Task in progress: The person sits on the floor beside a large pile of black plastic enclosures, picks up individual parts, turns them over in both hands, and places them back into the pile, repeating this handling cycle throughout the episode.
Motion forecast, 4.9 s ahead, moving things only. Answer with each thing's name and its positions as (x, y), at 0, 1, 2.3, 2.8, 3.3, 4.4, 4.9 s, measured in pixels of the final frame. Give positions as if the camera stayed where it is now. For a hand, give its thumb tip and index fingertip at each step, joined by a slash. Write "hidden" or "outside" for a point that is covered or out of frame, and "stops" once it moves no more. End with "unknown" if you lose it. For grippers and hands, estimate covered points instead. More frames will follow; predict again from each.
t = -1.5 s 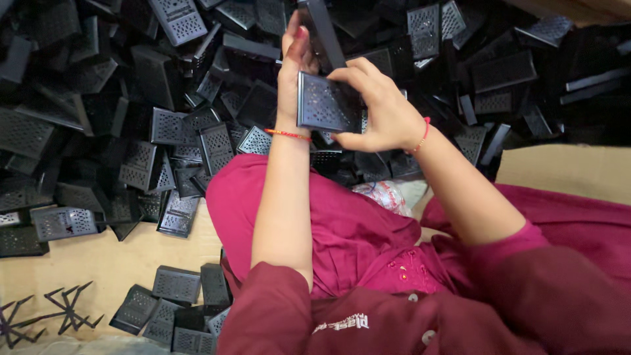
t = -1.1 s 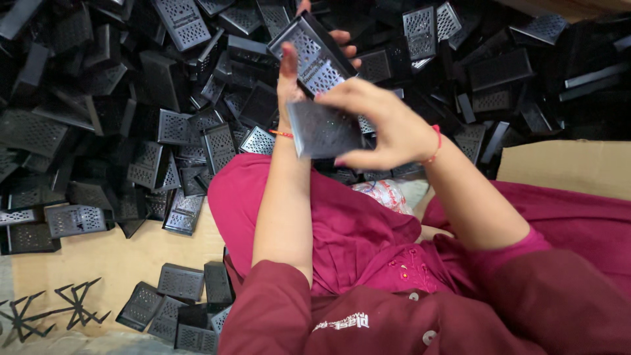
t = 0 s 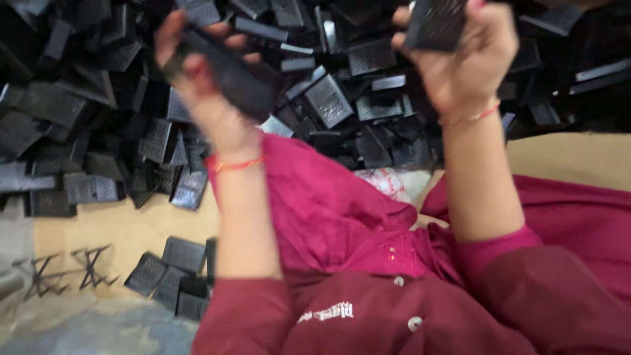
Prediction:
black perforated plastic enclosure cover: (436, 24) (461, 30) (398, 24) (350, 46) (342, 48) (323, 58) hidden
black perforated plastic enclosure half: hidden hidden (339, 72) (335, 54) (334, 56) (320, 66) hidden
left hand: (199, 71)/(198, 41) (242, 117)/(224, 106) (308, 58)/(326, 26) (343, 75)/(326, 17) (329, 59)/(330, 13) (275, 47)/(311, 33) (246, 49)/(279, 38)
right hand: (478, 7)/outside (510, 3)/outside (395, 48)/outside (356, 76)/(348, 34) (355, 73)/(344, 36) (352, 83)/(357, 58) (426, 15)/outside

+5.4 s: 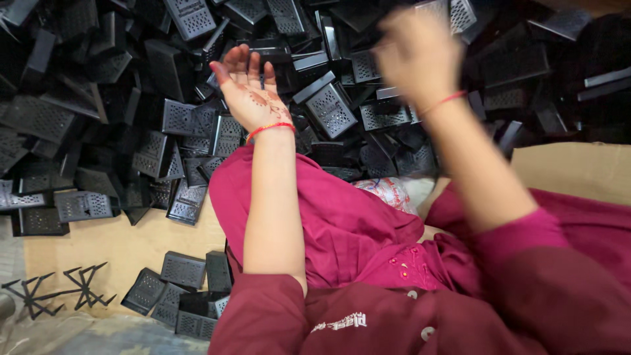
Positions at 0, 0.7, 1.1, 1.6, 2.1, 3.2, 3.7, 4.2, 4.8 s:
black perforated plastic enclosure half: hidden hidden (315, 61) (264, 42) (288, 54) (338, 63) (337, 64) (332, 67) (333, 87)
black perforated plastic enclosure cover: hidden hidden hidden hidden (370, 29) (352, 57) (351, 61) (342, 63) (340, 77)
left hand: (211, 67)/(234, 53) (236, 56)/(249, 50) (316, 45)/(321, 27) (220, 56)/(243, 4) (235, 48)/(271, 10) (342, 77)/(333, 20) (348, 90)/(334, 27) (346, 96)/(327, 32) (321, 75)/(318, 37)
right hand: (388, 43)/(392, 17) (405, 43)/(407, 15) (336, 44)/(321, 45) (296, 68)/(294, 59) (368, 51)/(380, 41) (363, 91)/(351, 50) (367, 96)/(350, 58) (359, 100)/(344, 68) (345, 119)/(346, 77)

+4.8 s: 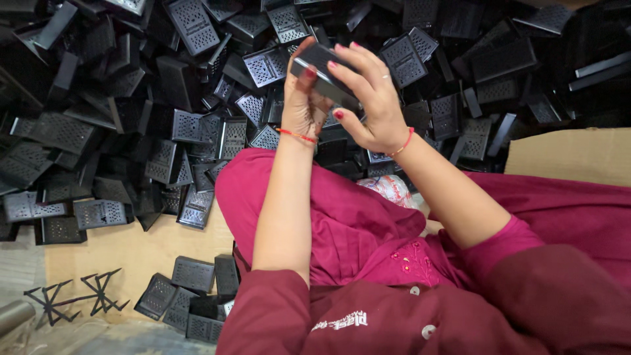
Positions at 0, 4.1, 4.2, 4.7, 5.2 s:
black perforated plastic enclosure half: hidden (282, 64) (290, 58) (325, 66) (327, 57)
black perforated plastic enclosure cover: hidden hidden (310, 2) (347, 50) (337, 49)
left hand: (312, 70)/(309, 39) (246, 49)/(259, 48) (257, 42)/(269, 40) (323, 60)/(332, 21) (330, 74)/(329, 22)
right hand: (335, 108)/(333, 68) (299, 6)/outside (312, 9)/outside (341, 79)/(347, 28) (343, 81)/(329, 49)

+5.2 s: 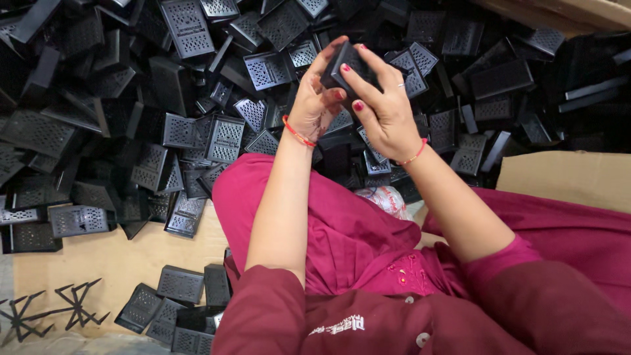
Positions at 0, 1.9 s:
left hand: (345, 95)/(344, 39) (227, 77)/(252, 58)
right hand: (357, 102)/(346, 69) (284, 46)/(283, 20)

